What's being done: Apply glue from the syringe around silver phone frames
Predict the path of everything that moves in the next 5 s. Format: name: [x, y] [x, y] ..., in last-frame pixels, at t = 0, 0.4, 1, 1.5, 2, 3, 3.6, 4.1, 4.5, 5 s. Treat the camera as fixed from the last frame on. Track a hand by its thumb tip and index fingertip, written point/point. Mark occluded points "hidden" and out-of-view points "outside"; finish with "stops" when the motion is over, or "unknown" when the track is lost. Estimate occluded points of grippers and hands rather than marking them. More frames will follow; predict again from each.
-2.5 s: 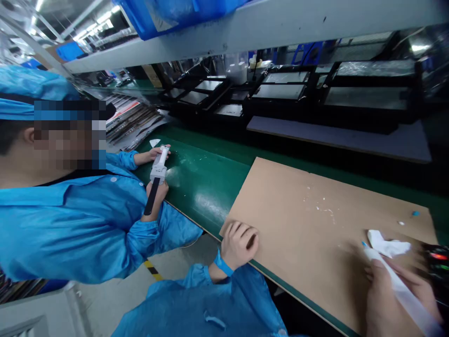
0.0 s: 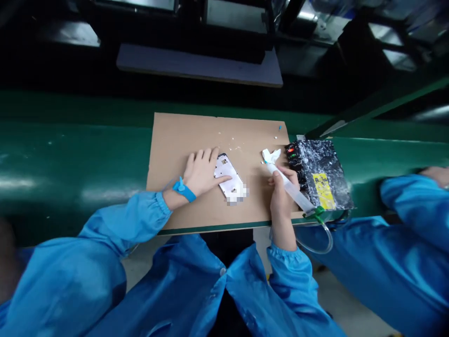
glue syringe with blue tip: [292, 190] [280, 180] [271, 180] [269, 182] [269, 181] [270, 181] stops
silver phone frame: [230, 179] [221, 181] [221, 180] [220, 178] stops
left hand: [230, 175]/[217, 150] [227, 187]/[231, 159] stops
right hand: [275, 169]/[277, 169] [258, 166]/[258, 159] [237, 168]/[244, 170] [234, 172]/[240, 171] [234, 172]/[241, 172] [234, 168]/[243, 172] stops

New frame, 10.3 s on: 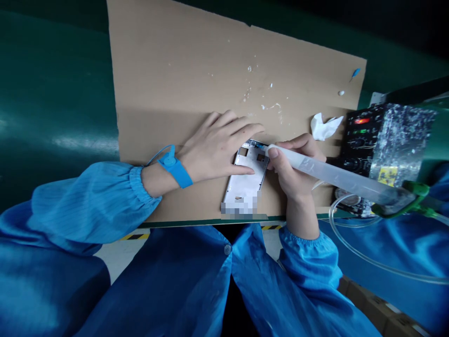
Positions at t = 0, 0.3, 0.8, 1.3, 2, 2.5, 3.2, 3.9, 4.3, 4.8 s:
glue syringe with blue tip: [337, 177] [344, 173] [356, 183] [359, 187] [365, 190] [329, 190] [327, 194] hidden hidden [329, 183]
silver phone frame: [246, 178] [248, 176] [279, 115] hidden hidden hidden hidden hidden hidden hidden
left hand: [250, 170]/[264, 131] [248, 163]/[263, 126] [229, 135]/[227, 76] [243, 60]/[237, 1] [218, 119]/[216, 94] [212, 104]/[212, 89] [212, 106]/[214, 90] [217, 103]/[220, 88] [171, 69]/[171, 42] outside
right hand: [269, 149]/[278, 150] [283, 144]/[288, 150] [329, 136]/[313, 146] [341, 141]/[323, 146] [337, 151]/[334, 151] [319, 156]/[320, 166] [317, 160]/[318, 168] unknown

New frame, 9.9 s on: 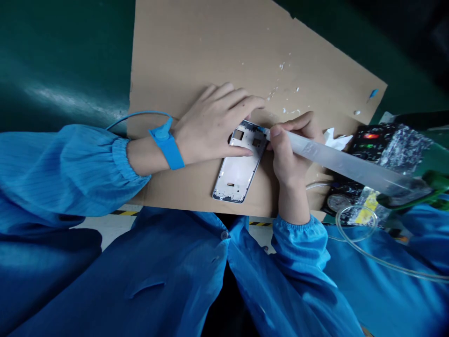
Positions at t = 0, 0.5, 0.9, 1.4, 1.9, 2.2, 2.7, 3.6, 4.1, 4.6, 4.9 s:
right hand: [273, 125]/[278, 134] [273, 126]/[278, 135] [273, 128]/[276, 133] [271, 128]/[278, 136] [271, 128]/[277, 137] [272, 128]/[276, 136] [271, 129]/[277, 137] [267, 128]/[276, 137] stops

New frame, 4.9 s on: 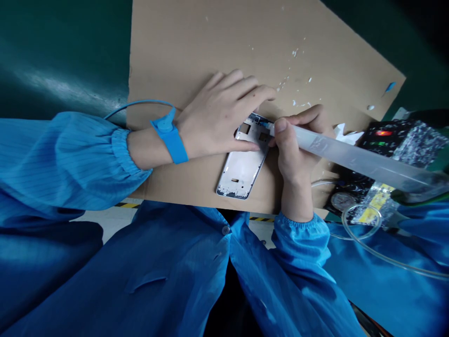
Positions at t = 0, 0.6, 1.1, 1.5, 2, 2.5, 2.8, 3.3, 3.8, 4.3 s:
glue syringe with blue tip: [362, 160] [362, 160] [362, 160] [363, 160] [376, 152] [385, 163] [395, 171] [386, 169] [403, 198] [397, 212]
silver phone frame: [245, 157] [245, 157] [244, 157] [244, 157] [244, 154] outside outside stops
left hand: [254, 142]/[268, 100] [255, 145]/[267, 100] [252, 148]/[266, 100] [253, 149]/[266, 100] [252, 145]/[271, 92] outside unknown
right hand: [275, 123]/[283, 129] [276, 122]/[283, 128] [278, 117]/[284, 128] [275, 119]/[285, 127] [321, 111]/[307, 130] [358, 109]/[332, 131] [389, 109]/[340, 131] [399, 109]/[339, 130] [394, 135]/[367, 148] [384, 140]/[368, 150]

